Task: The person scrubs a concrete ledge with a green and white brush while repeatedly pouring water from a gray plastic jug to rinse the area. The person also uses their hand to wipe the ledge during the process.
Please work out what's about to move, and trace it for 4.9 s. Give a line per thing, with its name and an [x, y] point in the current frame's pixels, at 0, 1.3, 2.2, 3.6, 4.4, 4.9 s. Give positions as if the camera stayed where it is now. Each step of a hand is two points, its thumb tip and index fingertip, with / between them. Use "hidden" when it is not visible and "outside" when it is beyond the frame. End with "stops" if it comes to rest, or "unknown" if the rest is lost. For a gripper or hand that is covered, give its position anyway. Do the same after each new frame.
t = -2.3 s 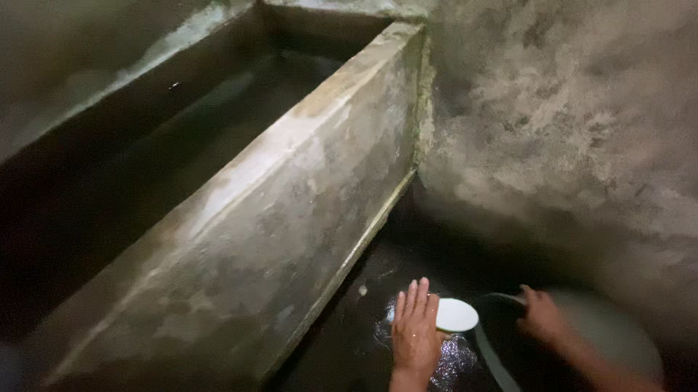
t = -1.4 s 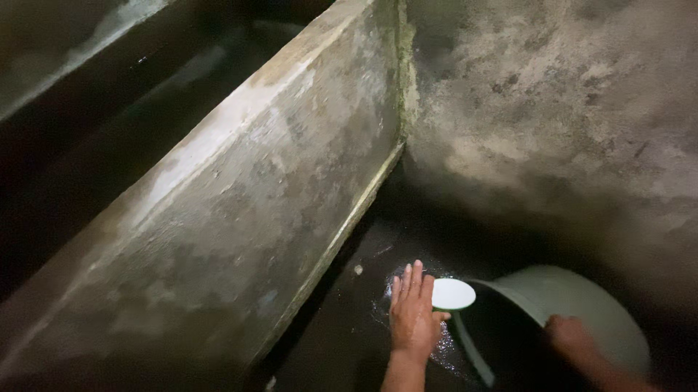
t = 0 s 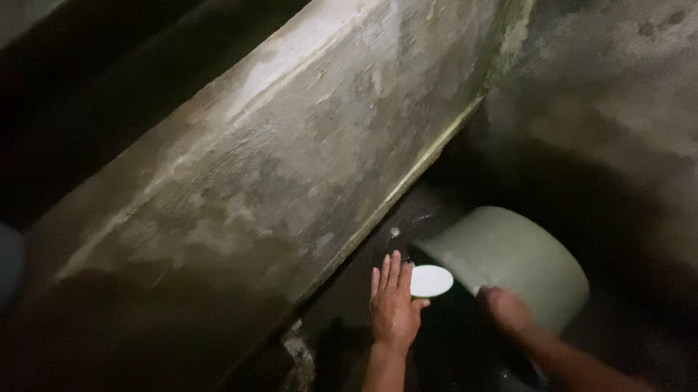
green and white scrub brush: [429, 282] [430, 301] [411, 384] outside outside outside
gray-green plastic basin: [496, 289] [477, 250] [455, 265] stops
gray plastic jug with long handle: [5, 265] [5, 265] [5, 265] [5, 265] [5, 265] outside
left hand: [424, 302]/[407, 264] [425, 322]/[405, 281] outside/[361, 367] outside unknown
right hand: [487, 297]/[484, 300] [497, 254]/[495, 242] outside/[408, 318] outside outside outside

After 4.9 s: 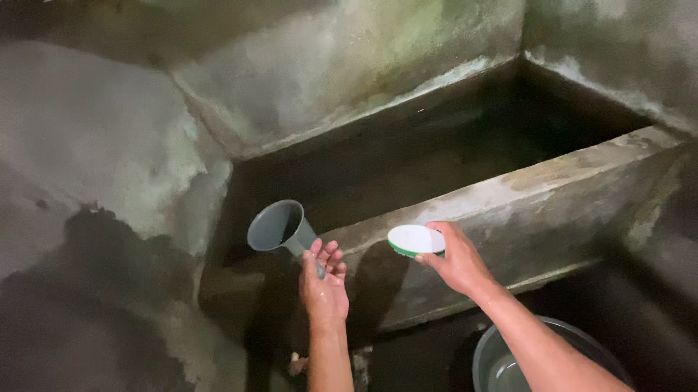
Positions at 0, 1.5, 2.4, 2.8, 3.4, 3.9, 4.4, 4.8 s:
green and white scrub brush: [417, 241] [548, 237] [567, 203] [573, 210] [604, 214] [641, 229] [687, 277] outside
gray plastic jug with long handle: [282, 229] [387, 178] [488, 164] [521, 164] [507, 159] [527, 145] [675, 210] [651, 251]
left hand: [306, 253]/[320, 240] [425, 182]/[424, 199] [480, 159]/[472, 167] [491, 152]/[492, 169] [482, 153]/[485, 171] [503, 143]/[509, 159] [605, 186]/[614, 208] [611, 212]/[626, 232]
right hand: [420, 257]/[431, 225] [546, 251]/[572, 229] [551, 210]/[590, 205] [559, 216]/[599, 216] [590, 220]/[628, 223] [628, 230]/[674, 245] [675, 273]/outside outside

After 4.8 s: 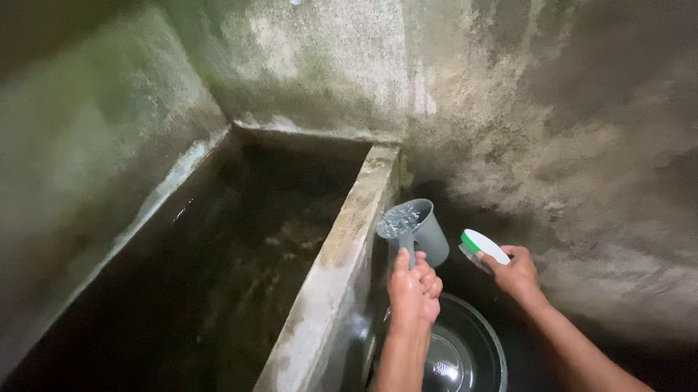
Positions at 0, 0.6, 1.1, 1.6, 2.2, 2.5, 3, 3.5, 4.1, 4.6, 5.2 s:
green and white scrub brush: [483, 250] [472, 245] [475, 244] [482, 242] [483, 251] [458, 245] [406, 246] [388, 236] [392, 254] [390, 228] [405, 207]
gray plastic jug with long handle: [414, 231] [411, 272] [408, 255] [437, 218] [406, 194] [420, 183] [381, 171] [350, 177] [351, 178] [353, 167] [353, 167]
left hand: [400, 249]/[420, 256] [411, 288]/[430, 297] [415, 286]/[436, 291] [438, 257]/[453, 269] [407, 215]/[423, 228] [411, 214]/[424, 229] [375, 209]/[390, 221] [340, 223]/[354, 234] [351, 224]/[361, 231] [352, 246]/[347, 240] [393, 231]/[399, 214]
right hand: [482, 254]/[508, 251] [472, 249]/[493, 248] [475, 247]/[495, 247] [483, 244]/[505, 243] [485, 252]/[502, 253] [461, 245]/[463, 244] [406, 252]/[403, 248] [386, 245]/[388, 237] [384, 254]/[388, 244] [389, 244]/[404, 225] [404, 217]/[411, 204]

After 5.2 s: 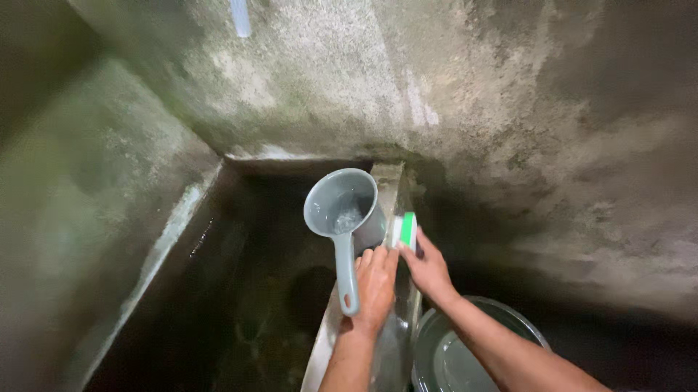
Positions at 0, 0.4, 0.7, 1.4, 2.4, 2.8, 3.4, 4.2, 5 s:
green and white scrub brush: [405, 233] [414, 216] [415, 234] [413, 267] [404, 207] [407, 239] [410, 237] [413, 235] [410, 228]
left hand: [388, 269]/[394, 250] [391, 267]/[398, 253] [391, 266]/[395, 262] [391, 261]/[393, 260] [383, 262]/[386, 264] [382, 259]/[388, 261] [380, 260]/[383, 260] [378, 250]/[382, 252] [379, 247]/[381, 245]
right hand: [403, 244]/[411, 228] [409, 227]/[420, 211] [407, 241]/[417, 229] [409, 262]/[409, 260] [403, 224]/[411, 210] [401, 253]/[407, 243] [395, 269]/[402, 255] [409, 241]/[413, 235] [412, 238]/[416, 230]

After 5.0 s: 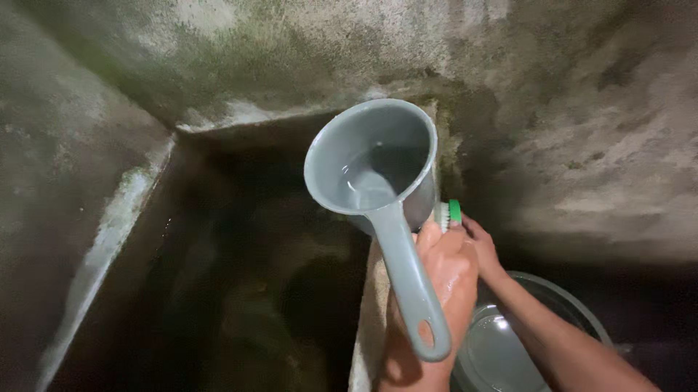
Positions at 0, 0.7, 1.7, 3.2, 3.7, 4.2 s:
green and white scrub brush: [449, 216] [462, 190] [462, 238] [454, 231] [459, 237] [464, 190]
left hand: [458, 263]/[462, 260] [474, 257]/[479, 251] [500, 285]/[498, 279] [484, 340]/[484, 307] [490, 330]/[491, 294] [484, 336]/[489, 301]
right hand: [456, 229]/[457, 218] [467, 207]/[470, 192] [464, 258]/[463, 241] [454, 245]/[461, 228] [463, 251]/[472, 227] [475, 193]/[478, 194]

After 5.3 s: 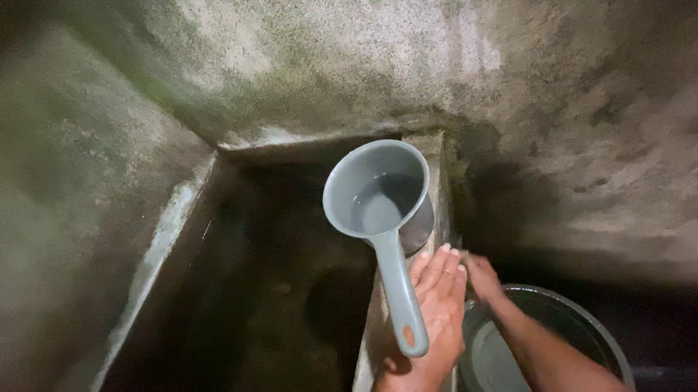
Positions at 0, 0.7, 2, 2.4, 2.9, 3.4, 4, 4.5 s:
green and white scrub brush: hidden [453, 224] [460, 342] [450, 216] [457, 348] [451, 246] [452, 255] [452, 333]
left hand: [456, 303]/[456, 266] [452, 289]/[454, 265] [454, 288]/[455, 260] [456, 286]/[459, 261] [458, 290]/[462, 262] [462, 288]/[462, 269] [465, 303]/[466, 280] [469, 285]/[461, 271]
right hand: [465, 251]/[457, 255] [456, 228]/[461, 217] [455, 335]/[455, 339] [455, 231]/[461, 211] [457, 347]/[455, 347] [454, 269]/[461, 239] [457, 268]/[459, 247] [452, 321]/[458, 302]

